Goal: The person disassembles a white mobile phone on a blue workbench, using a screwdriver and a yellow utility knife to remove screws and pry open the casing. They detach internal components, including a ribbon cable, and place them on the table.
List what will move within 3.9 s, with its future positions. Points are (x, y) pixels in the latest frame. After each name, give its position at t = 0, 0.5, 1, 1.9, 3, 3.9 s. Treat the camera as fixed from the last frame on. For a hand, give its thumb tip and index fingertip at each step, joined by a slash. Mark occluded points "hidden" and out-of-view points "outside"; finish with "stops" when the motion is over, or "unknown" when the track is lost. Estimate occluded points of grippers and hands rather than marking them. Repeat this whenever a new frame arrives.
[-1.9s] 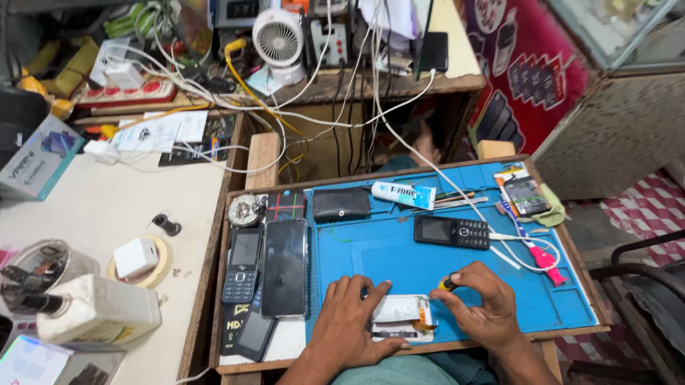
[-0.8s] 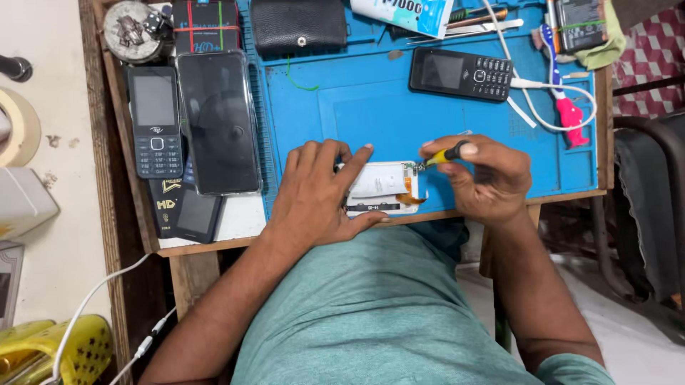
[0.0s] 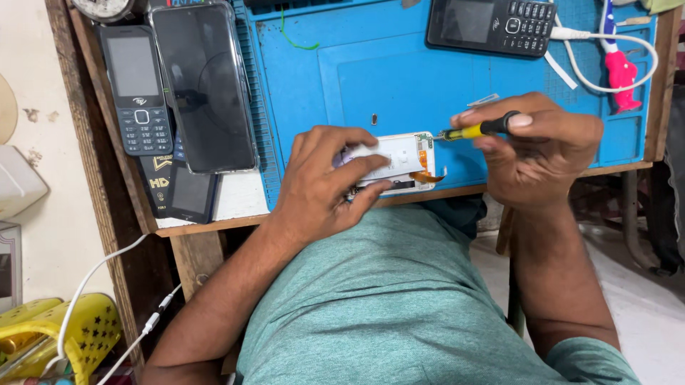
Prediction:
opened white mobile phone: (383, 166) (382, 165) (380, 170) (376, 172) (381, 185) (381, 185)
yellow and black screwdriver: (473, 130) (479, 128) (473, 123) (471, 131) (502, 114) (496, 117)
black smartphone in clear case: (203, 88) (203, 88) (203, 88) (203, 88) (162, 103) (135, 133)
white phone battery: (390, 157) (393, 162) (384, 138) (387, 170) (390, 175) (390, 175)
left hand: (391, 194)/(383, 162) (386, 195)/(379, 191) (362, 142)/(361, 128) (383, 188)/(379, 178) (195, 127)/(55, 65) (183, 150)/(64, 103)
right hand: (472, 146)/(520, 110) (464, 149)/(523, 121) (458, 149)/(523, 114) (465, 146)/(525, 119) (488, 126)/(519, 104) (484, 127)/(486, 130)

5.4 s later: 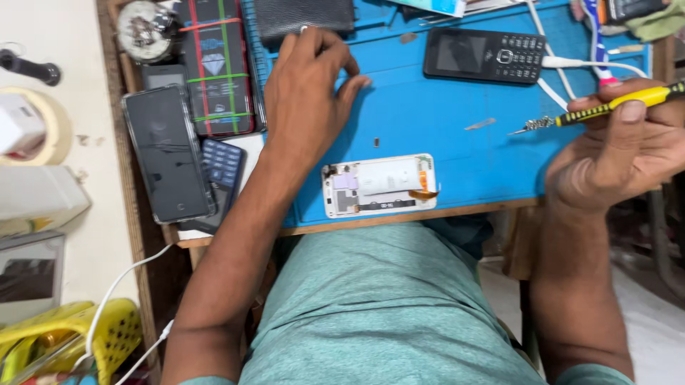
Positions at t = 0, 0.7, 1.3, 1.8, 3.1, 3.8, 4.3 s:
opened white mobile phone: (379, 186) (379, 186) (392, 185) (389, 188) (394, 168) (378, 168) (379, 169)
yellow and black screwdriver: (615, 105) (559, 111) (529, 104) (488, 101) (505, 126) stops
white phone battery: (386, 176) (386, 176) (400, 177) (395, 179) (400, 158) (384, 161) (379, 152)
orange ribbon cable: (423, 194) (423, 194) (423, 194) (423, 194) (423, 194) (423, 194) (421, 160)
left hand: (368, 85)/(353, 75) (418, 108)/(414, 41) (399, 220)/(403, 164) (402, 217)/(398, 162) (407, 199)/(399, 149) (393, 200)/(382, 155) (375, 162)/(364, 160)
right hand: (634, 102)/(636, 89) (550, 105)/(595, 58) (517, 129)/(493, 103) (492, 131)/(496, 119) outside (412, 190)/(410, 151) (437, 154)/(441, 155)

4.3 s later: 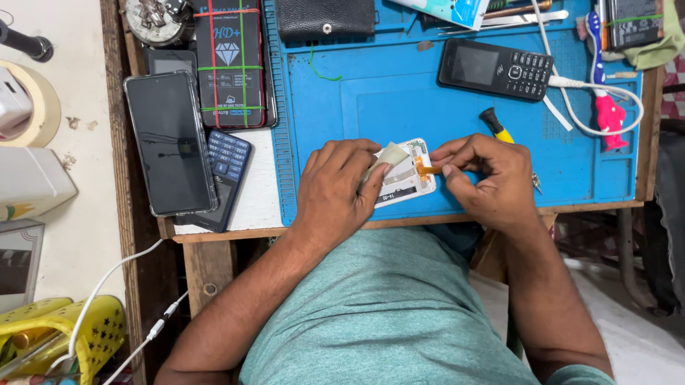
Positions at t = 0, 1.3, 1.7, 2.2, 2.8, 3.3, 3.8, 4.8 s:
small thin pry blade: (622, 75) (622, 75) (622, 75) (622, 75) (622, 75) (629, 75) (561, 106) (438, 161)
orange ribbon cable: (428, 169) (422, 163) (415, 169) (411, 162) (411, 166) (410, 167) (408, 176) (419, 176)
left hand: (386, 168)/(374, 165) (403, 198)/(401, 156) (402, 197)/(410, 158) (404, 203)/(399, 169) (407, 205)/(393, 179) (408, 204)/(395, 181) (401, 210)/(391, 192) (404, 211)/(396, 193)
right hand: (446, 164)/(450, 166) (443, 162)/(439, 145) (640, 130)/(638, 119) (564, 163)/(576, 150) (642, 91)/(652, 85) (652, 84)/(656, 71) (684, 76)/outside (442, 163)/(436, 157)

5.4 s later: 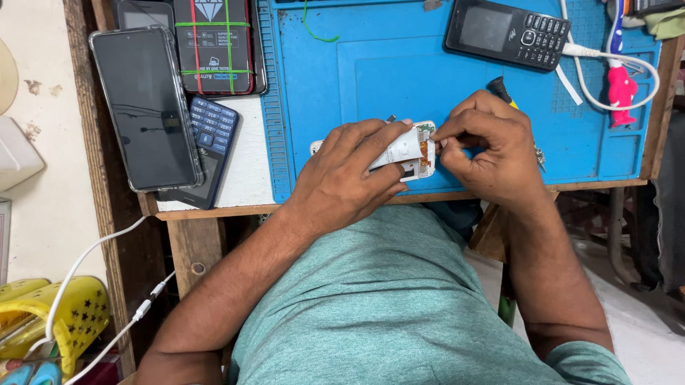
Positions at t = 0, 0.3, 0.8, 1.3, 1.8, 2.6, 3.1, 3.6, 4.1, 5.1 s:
small thin pry blade: (439, 141) (445, 139) (445, 131) (440, 129) (438, 124) (432, 124) (427, 127) (430, 130) (426, 132) (423, 133)
right hand: (446, 141)/(438, 135) (446, 140)/(442, 133) (440, 141)/(436, 132) (432, 144)/(427, 134) (435, 142)/(430, 141) (437, 136)/(422, 130) (434, 130)/(423, 120) (439, 130)/(431, 123) (436, 130)/(428, 124) (436, 136)/(426, 132)

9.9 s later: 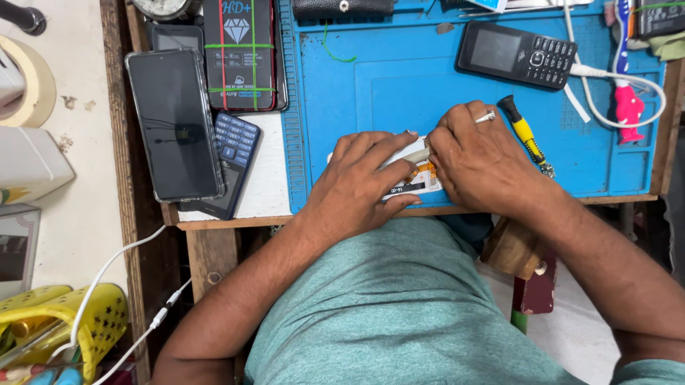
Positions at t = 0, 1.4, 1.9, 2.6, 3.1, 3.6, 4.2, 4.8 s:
orange ribbon cable: (424, 167) (422, 167) (424, 170) (434, 170) (427, 175) (421, 177) stops
right hand: (436, 155)/(438, 142) (433, 150)/(429, 140) (437, 157)/(430, 136) (430, 169)/(427, 153) (428, 158)/(431, 152) (427, 178)/(433, 172) (425, 165)/(434, 160) (429, 173)/(427, 160)

